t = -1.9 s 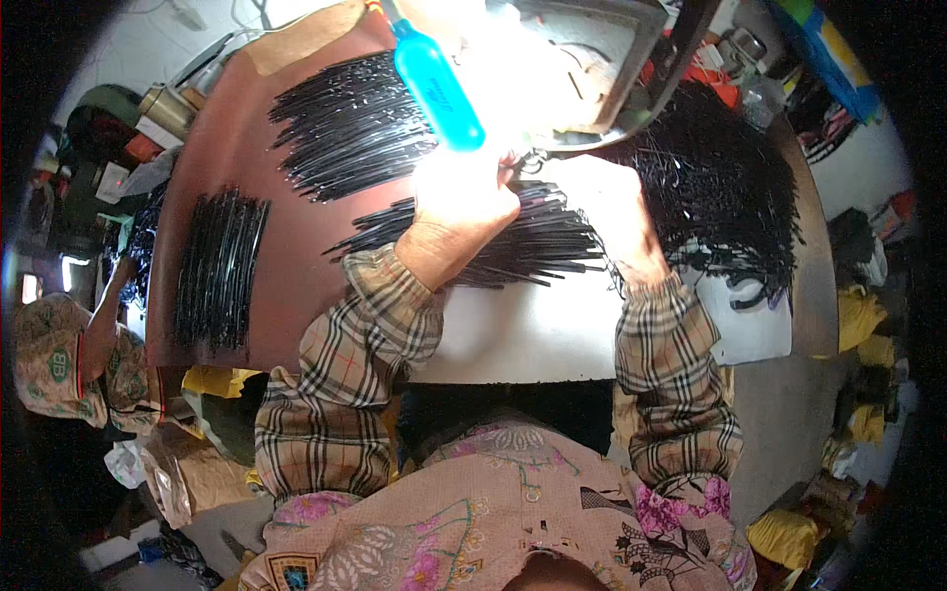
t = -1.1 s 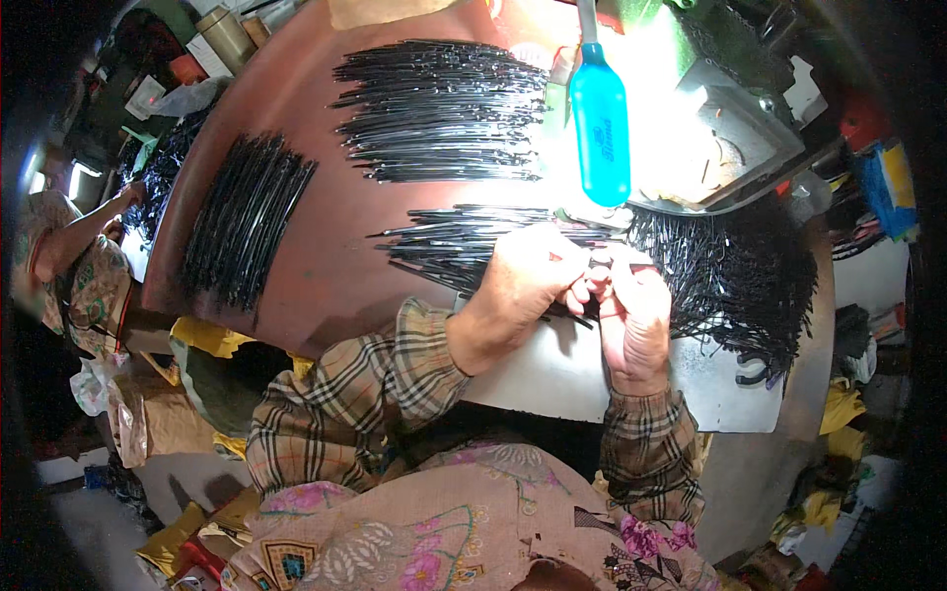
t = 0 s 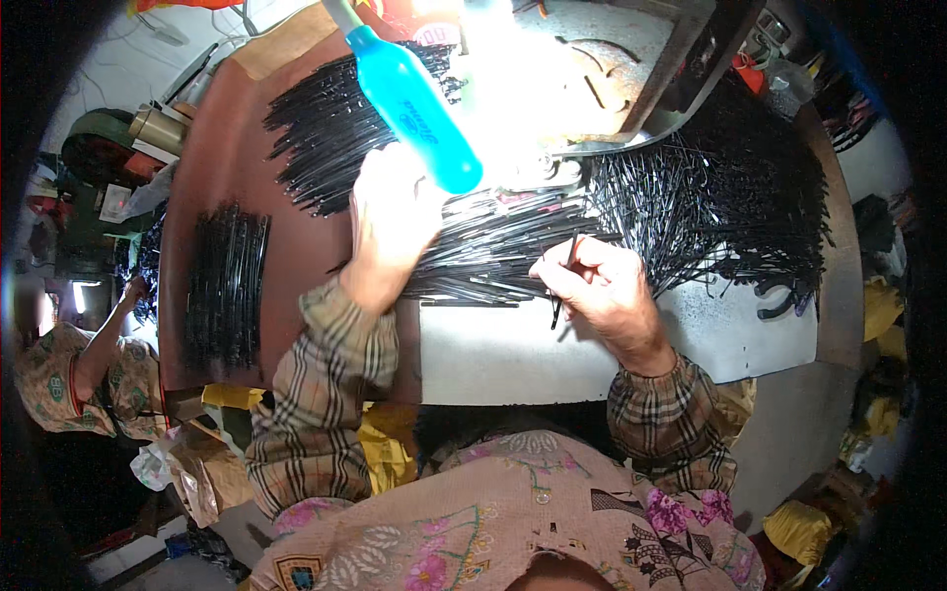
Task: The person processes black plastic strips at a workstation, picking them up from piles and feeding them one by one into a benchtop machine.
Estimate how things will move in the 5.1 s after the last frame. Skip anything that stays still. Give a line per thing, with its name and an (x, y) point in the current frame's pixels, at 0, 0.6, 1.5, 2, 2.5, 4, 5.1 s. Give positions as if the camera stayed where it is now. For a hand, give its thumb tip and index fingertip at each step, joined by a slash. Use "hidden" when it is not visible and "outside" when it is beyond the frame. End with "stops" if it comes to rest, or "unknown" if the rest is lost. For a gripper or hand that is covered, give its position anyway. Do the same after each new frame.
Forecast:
long black jointed strip: hidden hidden (503, 230) (511, 236) (507, 235) (506, 255) (435, 223)
short black strip: (565, 281) (566, 267) (576, 208) (575, 207) (577, 201) (573, 204) (576, 192)
left hand: (444, 178)/(436, 168) (434, 172)/(441, 163) (520, 227)/(523, 199) (526, 232)/(529, 196) (525, 207)/(530, 175) (516, 202)/(523, 176) (469, 221)/(468, 228)
right hand: (545, 271)/(547, 276) (543, 250)/(545, 263) (556, 209)/(556, 212) (556, 208)/(559, 220) (562, 183)/(552, 193) (557, 175)/(557, 190) (564, 186)/(562, 195)

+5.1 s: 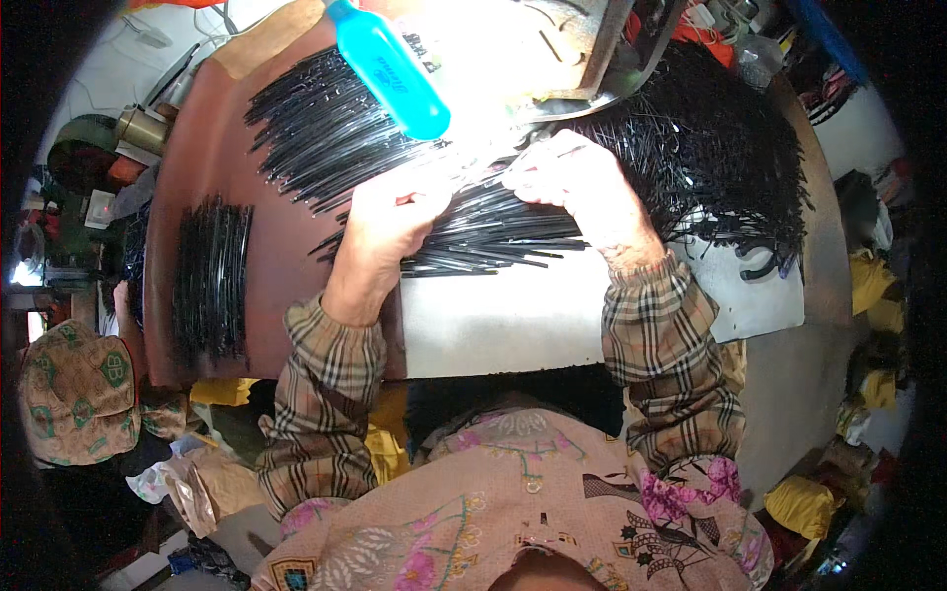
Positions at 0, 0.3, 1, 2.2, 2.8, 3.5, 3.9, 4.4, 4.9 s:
long black jointed strip: (414, 195) (436, 182) (430, 177) (448, 146) (487, 257) (479, 256) (487, 262) (494, 266) (495, 271)
short black strip: (550, 160) (563, 148) (568, 136) hidden hidden hidden hidden hidden hidden
left hand: (448, 191)/(446, 199) (475, 171)/(469, 177) (466, 146)/(471, 151) (473, 132)/(479, 131) (432, 181)/(447, 176) (490, 217)/(478, 163) (497, 225)/(496, 194) (504, 232)/(501, 193) (504, 230)/(504, 199)
right hand: (538, 154)/(538, 164) (565, 139)/(549, 142) (563, 128)/(546, 129) (570, 133)/(566, 128) (749, 465)/(777, 454) (668, 204)/(682, 170) (658, 165)/(663, 169) (671, 175)/(672, 180) (712, 176)/(721, 156)

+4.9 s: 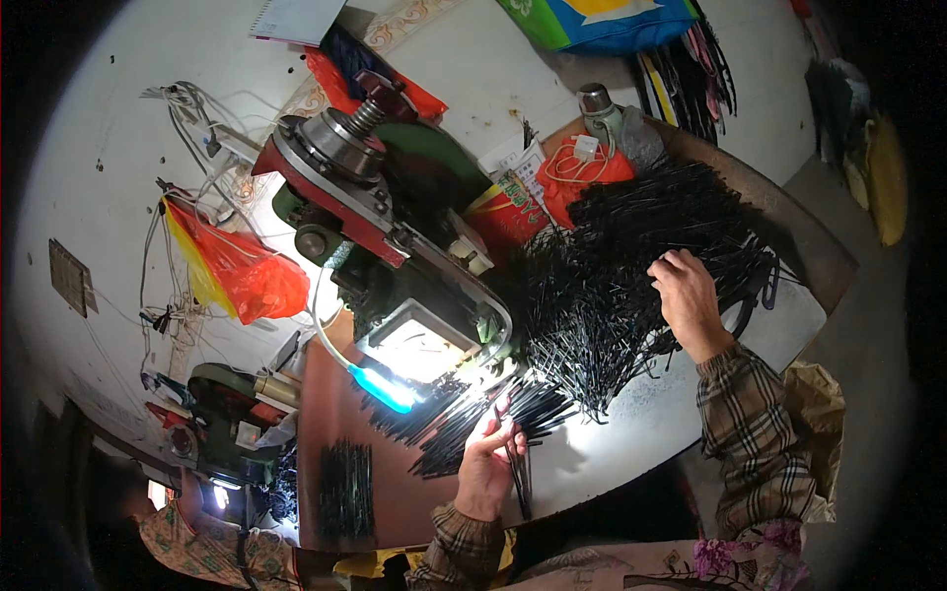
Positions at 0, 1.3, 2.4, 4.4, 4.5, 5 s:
long black jointed strip: (513, 457) (487, 453) (486, 447) (468, 428) (465, 431) (472, 440)
thin black rod: hidden (528, 383) (623, 317) (530, 428) (533, 432) (547, 431)
left hand: (507, 430)/(507, 409) (501, 417)/(496, 404) (496, 414)/(501, 395) (495, 391)/(499, 380) (492, 396)/(497, 385) (498, 434)/(509, 423)
right hand: (657, 287)/(652, 265) (525, 385)/(519, 379) (624, 324)/(619, 306) (501, 374)/(499, 377) (504, 367)/(499, 372) (504, 360)/(502, 370)

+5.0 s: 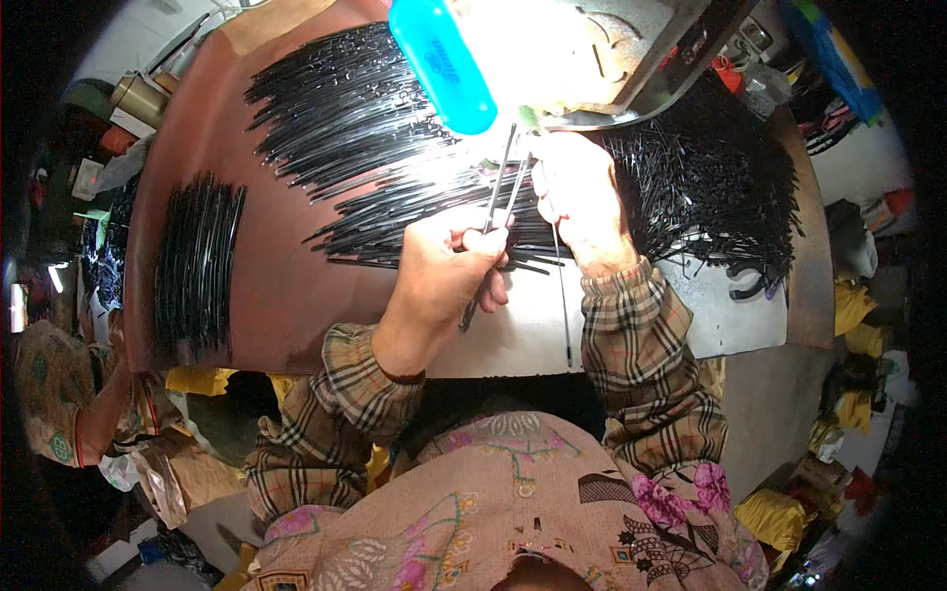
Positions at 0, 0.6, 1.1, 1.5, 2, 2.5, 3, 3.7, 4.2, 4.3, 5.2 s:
long black jointed strip: (488, 236) (494, 226) (499, 218) (506, 227) (499, 226) (228, 256) (245, 269) stops
thin black rod: (559, 263) (516, 246) (524, 244) (547, 251) (529, 246) hidden hidden hidden hidden hidden hidden
slender black strip: hidden hidden hidden hidden hidden (445, 278) (466, 287) (486, 244) (537, 243) (537, 236) (506, 178)
short black strip: hidden hidden hidden hidden hidden hidden hidden (616, 258) (646, 283) (616, 286) hidden
left hand: (505, 238)/(513, 227) (508, 225)/(514, 234) (521, 225)/(526, 220) (524, 222)/(535, 217) (520, 219)/(531, 212) (227, 271)/(224, 245) (403, 295)/(399, 290) (493, 264)/(506, 239) (530, 243)/(542, 224) (553, 232)/(563, 222) (490, 201)/(492, 196)
right hand: (553, 142)/(537, 151) (547, 169)/(533, 171) (548, 176)/(540, 175) (552, 164)/(535, 158) (552, 162)/(529, 167) (568, 181)/(556, 177) (512, 292)/(521, 287) (622, 265)/(632, 267) (648, 281)/(652, 283) (615, 284)/(622, 282) (552, 205)/(537, 178)

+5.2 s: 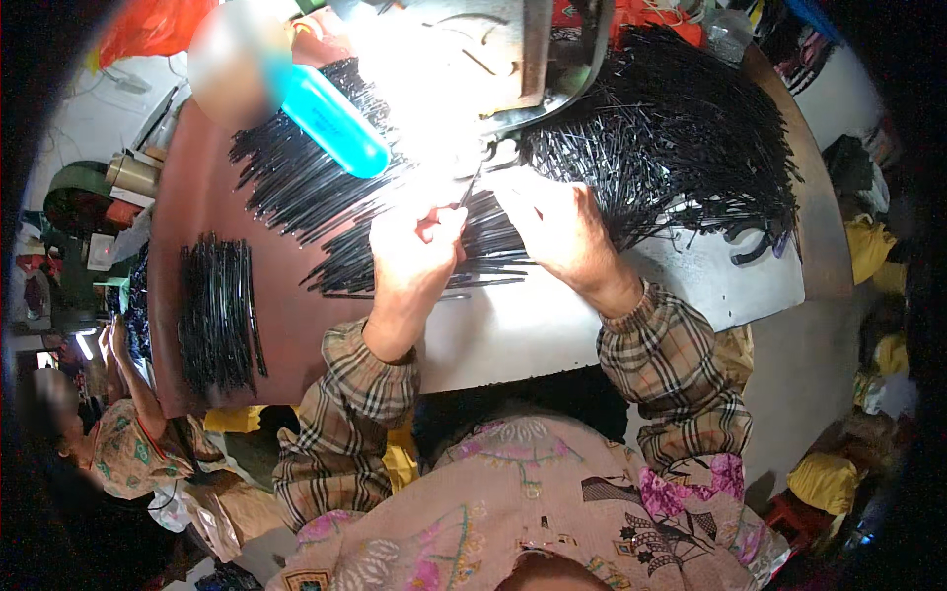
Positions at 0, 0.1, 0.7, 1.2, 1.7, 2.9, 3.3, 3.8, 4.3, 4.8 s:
slender black strip: (469, 189) (467, 191) (457, 187) (460, 165) (460, 161) hidden hidden hidden hidden hidden
short black strip: hidden hidden hidden hidden hidden (565, 222) (554, 252) (557, 200) (547, 201) (549, 201)
long black jointed strip: hidden hidden hidden hidden hidden hidden hidden (437, 202) (452, 252) (455, 253)
left hand: (458, 215)/(461, 209) (458, 217)/(460, 206) (451, 207)/(456, 194) (444, 178)/(457, 149) (452, 184)/(466, 155) (467, 206)/(466, 199) (391, 196)/(387, 193) (463, 206)/(465, 187) (472, 214)/(477, 183) (471, 211)/(474, 182)
right hand: (518, 207)/(498, 183) (517, 206)/(491, 177) (509, 177)/(497, 170) (508, 159)/(499, 153) (524, 163)/(514, 157) (551, 201)/(546, 190) (524, 222)/(515, 211) (508, 197)/(493, 193) stops

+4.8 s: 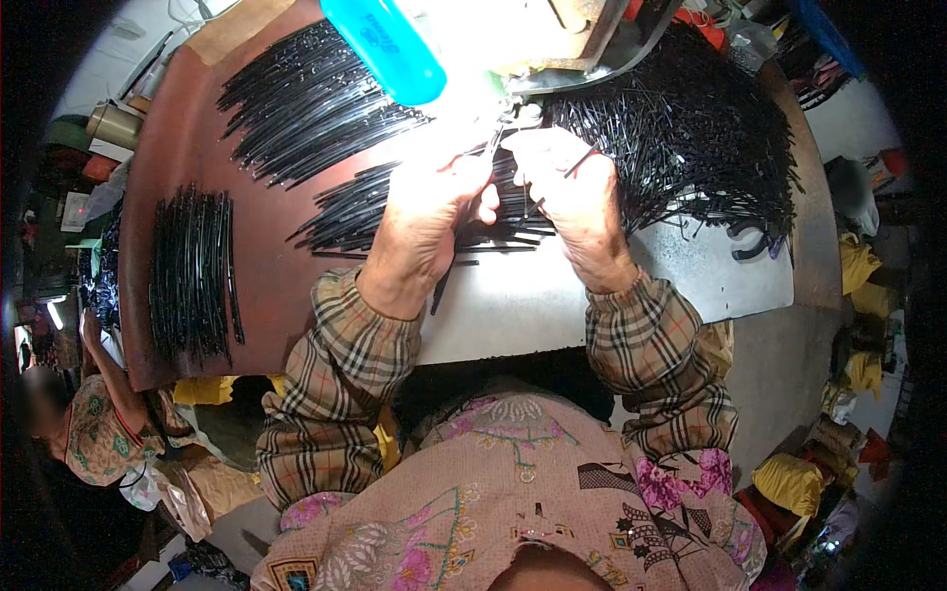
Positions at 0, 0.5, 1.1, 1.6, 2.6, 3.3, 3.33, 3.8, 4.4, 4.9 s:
short black strip: (570, 171) (562, 148) (561, 149) (563, 151) (559, 144) (561, 142) (548, 142) (557, 112) stops
long black jointed strip: (466, 214) (472, 200) (473, 204) (472, 205) (475, 171) (402, 177) (404, 172) (430, 154) stops
left hand: (490, 171)/(492, 143) (490, 145)/(498, 129) (493, 153)/(502, 132) (473, 146)/(477, 138) (477, 160)/(487, 129) (421, 170)/(429, 166) (428, 169)/(435, 164) (451, 128)/(458, 125) (458, 127)/(468, 118) (443, 131)/(464, 119)
right hand: (526, 155)/(513, 156) (524, 135)/(510, 129) (529, 136)/(515, 128) (531, 135)/(515, 125) (538, 135)/(510, 123) (517, 122)/(504, 128) (523, 123)/(509, 126) (543, 112)/(526, 119) (548, 112)/(530, 115) (553, 116)/(539, 110)

